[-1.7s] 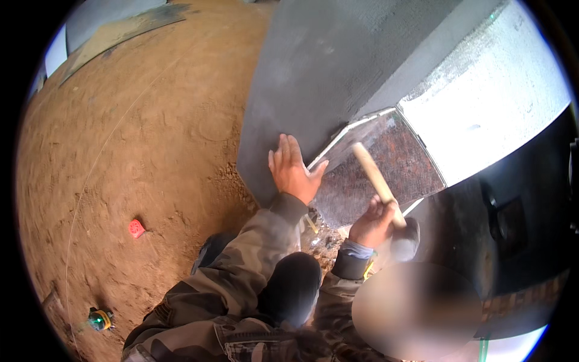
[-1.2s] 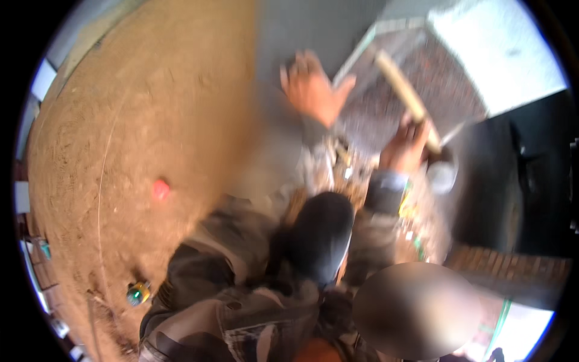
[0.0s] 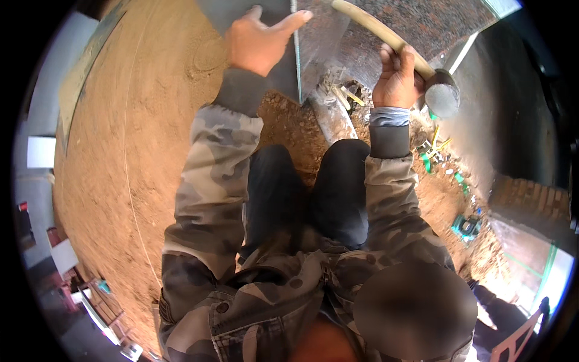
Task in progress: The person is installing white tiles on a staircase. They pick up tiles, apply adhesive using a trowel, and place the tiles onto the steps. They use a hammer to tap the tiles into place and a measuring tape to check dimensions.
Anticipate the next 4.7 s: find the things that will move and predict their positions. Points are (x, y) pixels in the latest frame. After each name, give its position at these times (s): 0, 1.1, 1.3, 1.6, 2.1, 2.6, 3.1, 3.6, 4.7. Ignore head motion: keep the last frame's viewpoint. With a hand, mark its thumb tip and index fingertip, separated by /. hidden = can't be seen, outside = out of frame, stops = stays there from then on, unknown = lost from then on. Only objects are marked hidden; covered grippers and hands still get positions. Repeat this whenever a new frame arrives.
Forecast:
rubber mallet with wooden handle: (405, 54) (406, 138) (394, 155) (357, 144) (346, 128) (340, 119) (358, 109) (391, 85) (396, 31)
left hand: (308, 15)/(260, 11) (316, 27)/outside (312, 29)/outside (300, 22)/outside (294, 24)/outside (289, 32)/outside (303, 35)/outside (310, 32)/outside (301, 39)/outside
right hand: (408, 50)/(405, 48) (410, 141)/(419, 139) (391, 143)/(397, 139) (352, 135)/(352, 134) (347, 120)/(347, 124) (343, 114)/(341, 119) (360, 108)/(360, 108) (393, 82)/(393, 82) (390, 40)/(381, 22)

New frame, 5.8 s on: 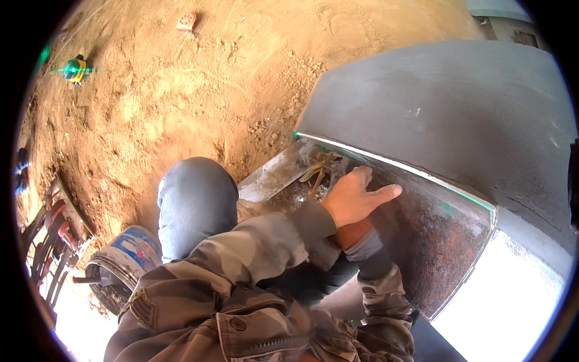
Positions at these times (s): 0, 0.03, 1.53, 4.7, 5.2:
steel trowel with red-tipped handle: (98, 280) (98, 280) hidden (102, 275) (77, 238)
left hand: (394, 191)/(373, 181) (396, 188)/(372, 174) (398, 174)/(392, 165) unknown
right hand: (325, 215)/(321, 199) (325, 215)/(320, 198) (311, 210)/(312, 201) (89, 276)/(89, 282) (60, 221)/(63, 235)

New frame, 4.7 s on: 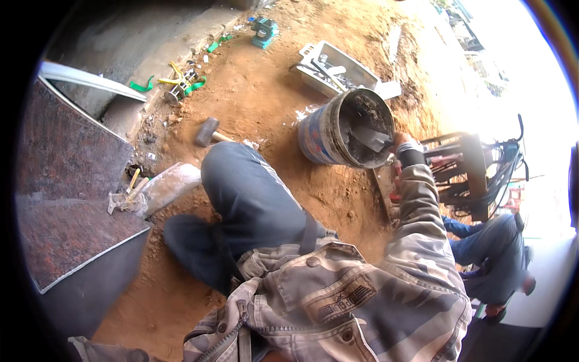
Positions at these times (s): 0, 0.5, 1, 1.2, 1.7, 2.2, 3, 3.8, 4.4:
steel trowel with red-tipped handle: (376, 141) (379, 192) (365, 185) (358, 188) hidden hidden hidden (166, 235) (96, 292)
right hand: (391, 149)/(395, 143) (388, 214)/(393, 201) (344, 184)/(335, 185) (325, 178)/(322, 178) (42, 123)/(42, 104) unknown

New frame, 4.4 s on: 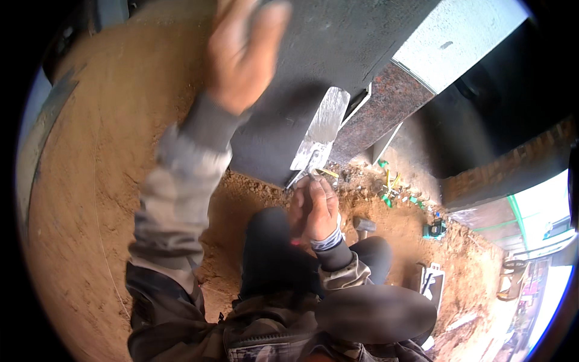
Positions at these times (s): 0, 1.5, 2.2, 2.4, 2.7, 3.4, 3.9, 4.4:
steel trowel with red-tipped handle: (316, 145) (290, 162) (269, 179) (292, 133) (307, 121) (253, 209) (266, 199) (270, 198)
left hand: (272, 16)/outside (270, 224)/(276, 199) (295, 245)/(290, 226) (298, 254)/(293, 233) (298, 259)/(292, 237) (300, 263)/(293, 241) (301, 258)/(295, 238) (302, 256)/(298, 237)
right hand: (317, 183)/(301, 186) (278, 182)/(272, 184) (263, 201)/(259, 204) (279, 166)/(271, 170) (289, 152)/(280, 157) (260, 223)/(255, 224) (267, 206)/(260, 207) (271, 204)/(265, 205)

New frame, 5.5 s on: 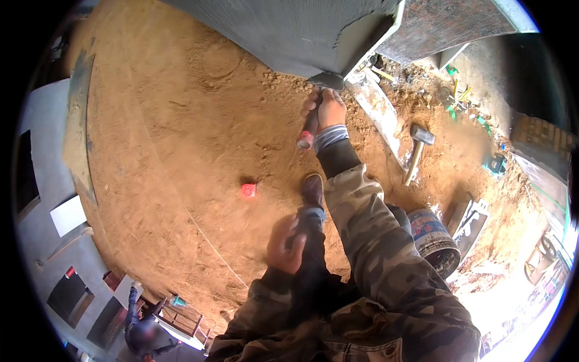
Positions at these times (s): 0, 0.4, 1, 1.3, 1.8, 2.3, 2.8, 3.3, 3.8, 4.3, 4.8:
steel trowel with red-tipped handle: (324, 85) (329, 72) outside (130, 106) (446, 285) (402, 272) (395, 271) (386, 272) (398, 273) (395, 277) (417, 240)
left hand: (301, 235)/(297, 219) (274, 282)/(267, 268) (227, 310)/(219, 297) (225, 291)/(221, 281) (257, 279)/(251, 271) (323, 273)/(319, 256) (323, 257)/(323, 233) (326, 257)/(324, 233) (327, 258)/(325, 234) (331, 259)/(329, 235) (347, 254)/(340, 236)
right hand: (327, 90)/(317, 90) (331, 77)/(319, 77) outside (146, 137)/(138, 169) (432, 297)/(428, 299) (396, 272)/(385, 274) (389, 267)/(382, 270) (378, 277)/(374, 278) (391, 271)/(386, 262) (385, 278)/(377, 274) (406, 260)/(403, 264)

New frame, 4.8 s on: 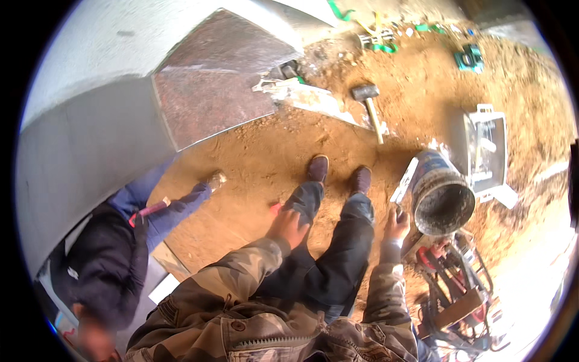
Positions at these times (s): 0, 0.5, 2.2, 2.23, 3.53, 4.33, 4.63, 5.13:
steel trowel with red-tipped handle: (402, 188) (387, 144) (387, 196) (383, 198) (436, 173) (419, 168) (420, 159) (455, 85)
left hand: (309, 227)/(300, 216) (328, 235)/(318, 227) (266, 254)/(270, 257) (266, 254)/(270, 257) (284, 243)/(283, 242) (268, 209)/(268, 209) (263, 194)/(266, 197) (287, 118)/(283, 112)
right hand: (396, 212)/(398, 216) (392, 171)/(399, 173) (386, 231)/(401, 223) (383, 233)/(398, 224) (429, 204)/(437, 203) (411, 205)/(423, 201) (422, 190)/(429, 191) (453, 119)/(454, 128)

